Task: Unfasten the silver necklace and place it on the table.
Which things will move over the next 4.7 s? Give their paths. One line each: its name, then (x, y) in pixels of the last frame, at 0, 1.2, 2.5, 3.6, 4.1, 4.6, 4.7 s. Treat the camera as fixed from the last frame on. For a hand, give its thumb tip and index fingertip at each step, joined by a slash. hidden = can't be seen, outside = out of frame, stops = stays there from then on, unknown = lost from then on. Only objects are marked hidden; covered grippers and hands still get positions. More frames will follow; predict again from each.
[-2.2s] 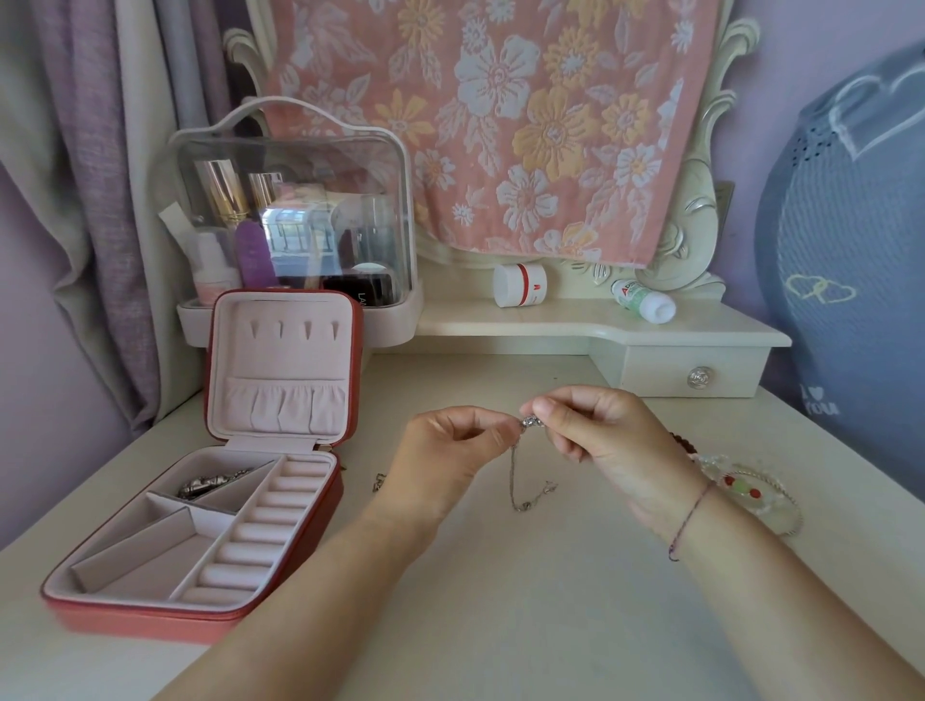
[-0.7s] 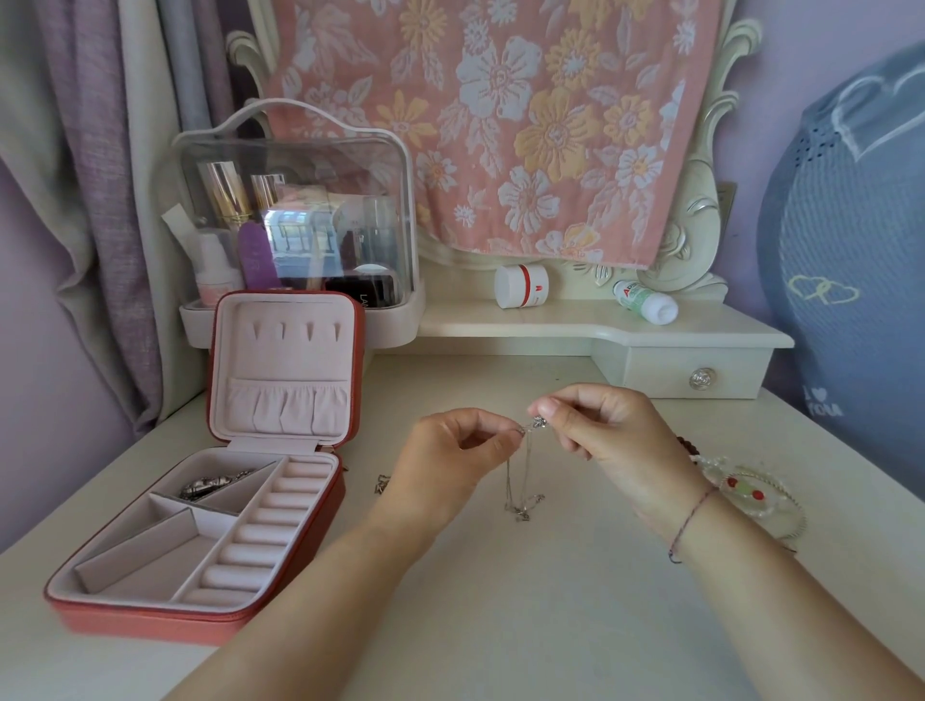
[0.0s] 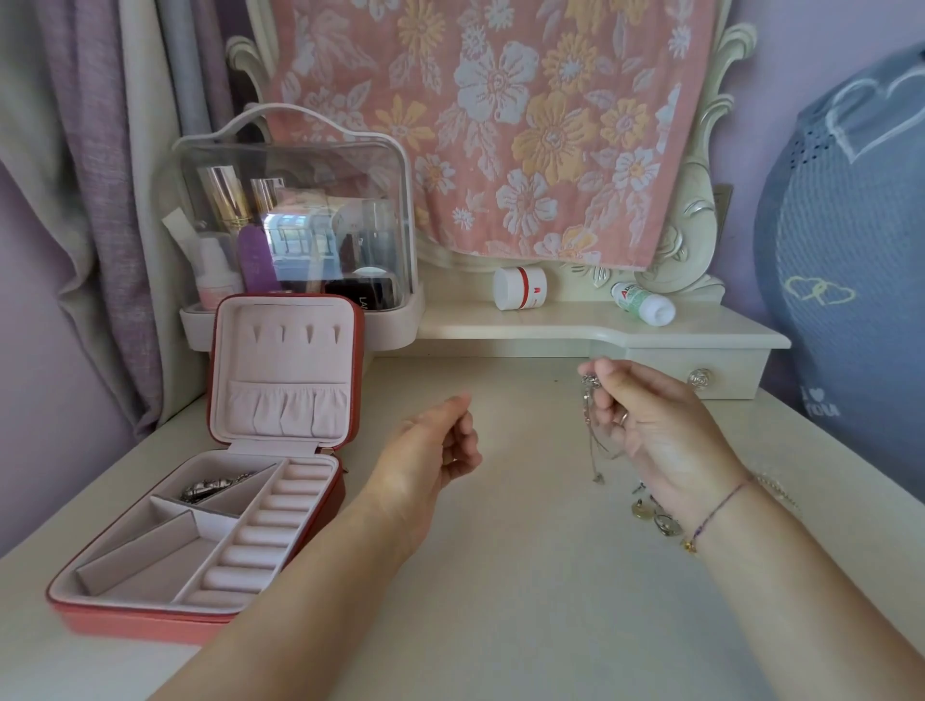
silver necklace: (591, 419) (527, 453) (543, 426) (539, 425) (526, 443) (535, 433) (536, 430)
left hand: (471, 395)/(470, 427) (518, 432)/(526, 444) (545, 440)/(528, 399) (484, 388)/(484, 408) (488, 397)/(499, 361) (487, 408)/(496, 367) (483, 403)/(495, 371)
right hand: (596, 363)/(579, 372) (537, 398)/(537, 425) (547, 389)/(540, 413) (562, 392)/(570, 418) (531, 433)/(533, 449) (555, 412)/(556, 427) (560, 407)/(563, 422)

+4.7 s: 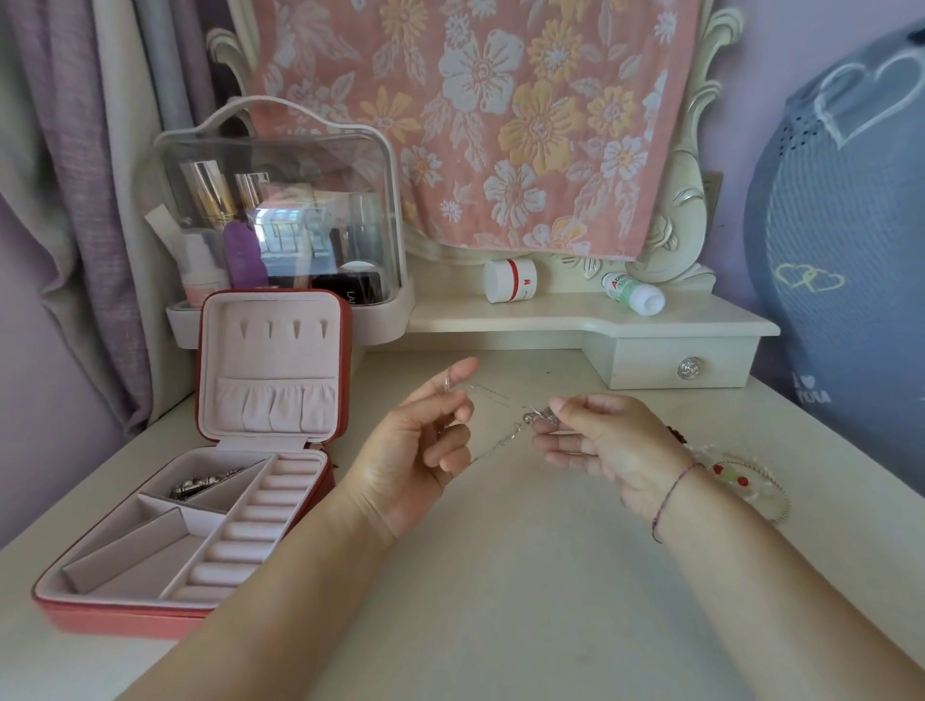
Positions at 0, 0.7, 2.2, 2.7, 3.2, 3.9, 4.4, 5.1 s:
silver necklace: (523, 421) (528, 412) (499, 434) (503, 435) (512, 456) (517, 446) (507, 447) (525, 446)
left hand: (469, 395)/(482, 363) (437, 440)/(473, 426) (494, 397)/(507, 397) (493, 397)/(504, 399) (517, 418)/(501, 399) (520, 435)/(526, 416) (502, 410)/(512, 420) (532, 439)/(526, 440)
right hand: (548, 397)/(551, 412) (549, 367)/(545, 388) (508, 400)/(503, 397) (503, 421)/(513, 421) (509, 406)/(504, 419) (518, 397)/(524, 403) (510, 402)/(520, 412) (528, 376)/(534, 391)

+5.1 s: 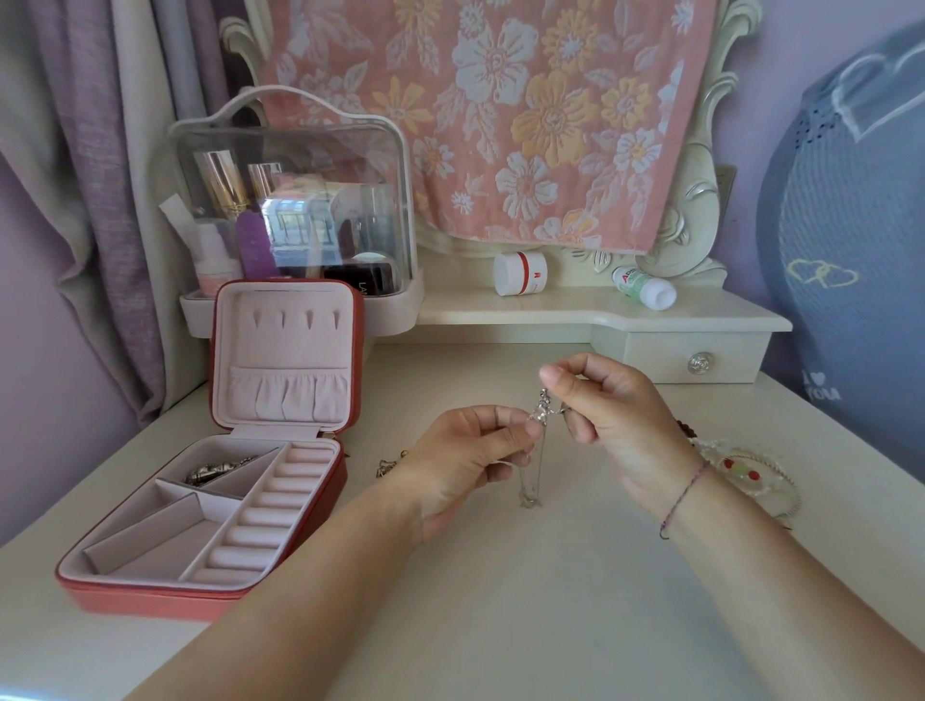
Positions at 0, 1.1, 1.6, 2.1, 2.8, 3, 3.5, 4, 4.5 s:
silver necklace: (538, 437) (533, 433) (518, 427) (498, 429) (495, 429) (494, 429) (486, 420) (491, 417) (481, 430)
left hand: (544, 430)/(538, 431) (536, 417)/(536, 400) (518, 394)/(526, 401) (505, 385)/(519, 383) (506, 389)/(518, 389) (503, 388)/(517, 390) (478, 367)/(491, 364) (485, 371)/(499, 369) (494, 378)/(508, 381)
right hand: (542, 368)/(547, 383) (533, 370)/(540, 386) (527, 386)/(540, 392) (513, 414)/(502, 406) (489, 416)/(501, 420) (492, 415)/(503, 420) (512, 405)/(516, 411) (514, 411)/(514, 416) (481, 418)/(486, 409)

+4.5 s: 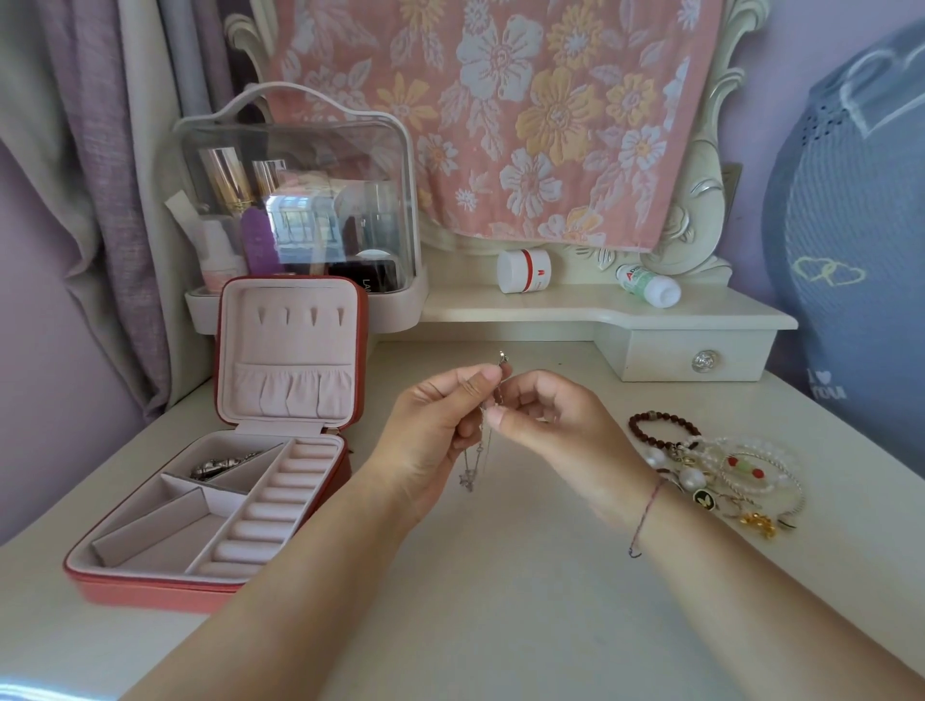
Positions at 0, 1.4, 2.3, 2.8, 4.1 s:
silver necklace: (484, 426) (527, 418) (553, 437) (517, 431) (531, 435)
left hand: (498, 375)/(512, 377) (524, 413)/(529, 420) (542, 402)/(551, 414) (514, 400)/(520, 406) (540, 416)/(527, 422)
right hand: (485, 415)/(489, 405) (553, 378)/(548, 369) (549, 373)/(537, 371) (527, 407)/(524, 415) (546, 379)/(544, 390)

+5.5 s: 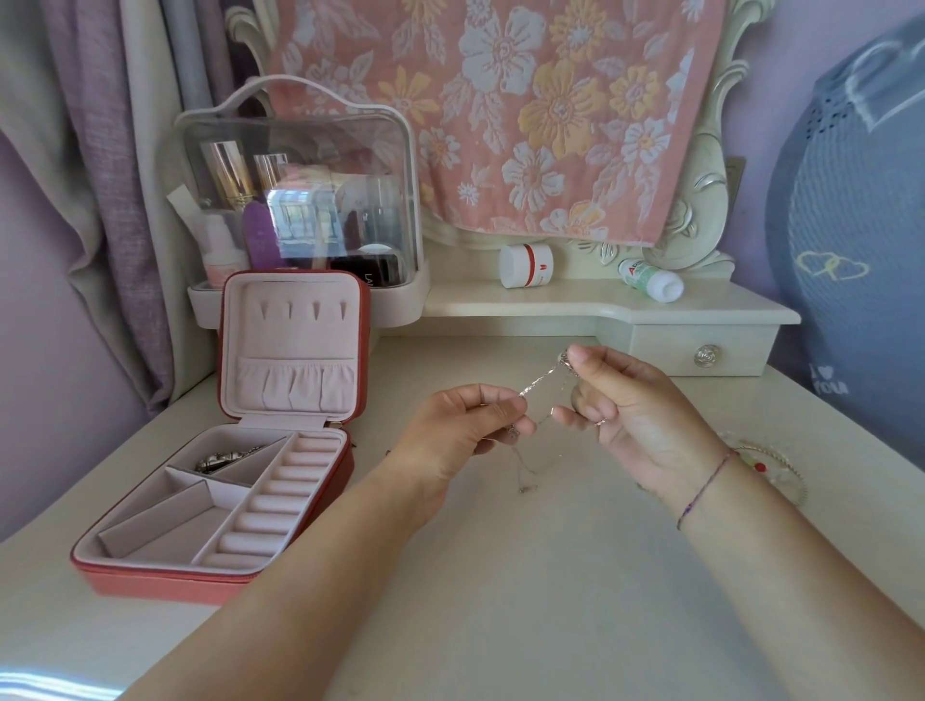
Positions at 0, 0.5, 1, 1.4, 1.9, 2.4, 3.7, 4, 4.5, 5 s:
silver necklace: (539, 393) (544, 391) (547, 384) (560, 391) (562, 402) (537, 435) (540, 392) (554, 386) (568, 399) (551, 387)
left hand: (527, 400)/(527, 405) (506, 385)/(509, 393) (499, 386)/(496, 396) (488, 428)/(493, 419) (494, 466)/(502, 425) (532, 424)/(540, 409) (498, 378)/(492, 402) (516, 405)/(512, 414) (493, 386)/(496, 396) (444, 422)/(465, 378)
right hand: (569, 351)/(567, 362) (563, 357)/(564, 369) (567, 356)/(569, 369) (605, 331)/(601, 343) (578, 344)/(583, 354) (537, 366)/(548, 388) (569, 350)/(585, 379) (596, 332)/(605, 359) (604, 330)/(611, 355) (592, 337)/(601, 361)

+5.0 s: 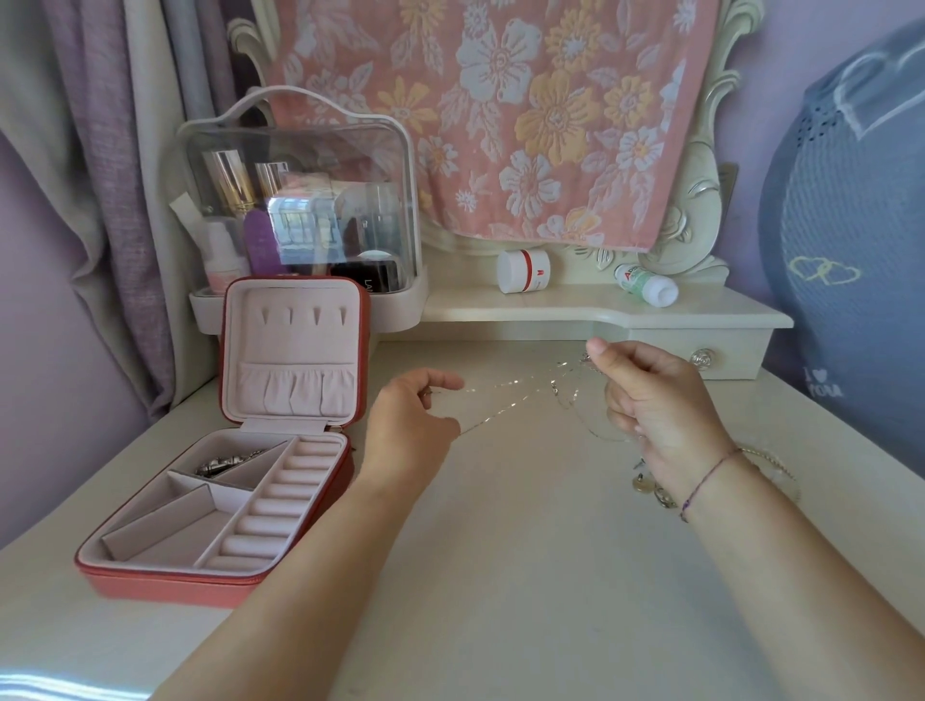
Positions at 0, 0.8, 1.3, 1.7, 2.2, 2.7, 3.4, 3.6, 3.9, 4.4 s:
silver necklace: (548, 390) (554, 423) (542, 437) (545, 423) (541, 412) (550, 379) (557, 385) (560, 392) (547, 401) (536, 433)
left hand: (443, 425)/(463, 382) (510, 444)/(523, 435) (543, 424)/(553, 411) (526, 395)/(539, 399) (510, 380)/(516, 404) (469, 347)/(454, 399) (495, 388)/(489, 418) (519, 398)/(512, 429) (532, 403)/(526, 423) (542, 414)/(540, 408)
right hand: (588, 342)/(596, 365) (563, 348)/(567, 368) (549, 354)/(552, 375) (554, 351)/(559, 368) (561, 346)/(569, 366) (600, 325)/(600, 359) (621, 322)/(612, 344) (610, 325)/(607, 347) (574, 345)/(568, 360) (551, 374)/(540, 373)

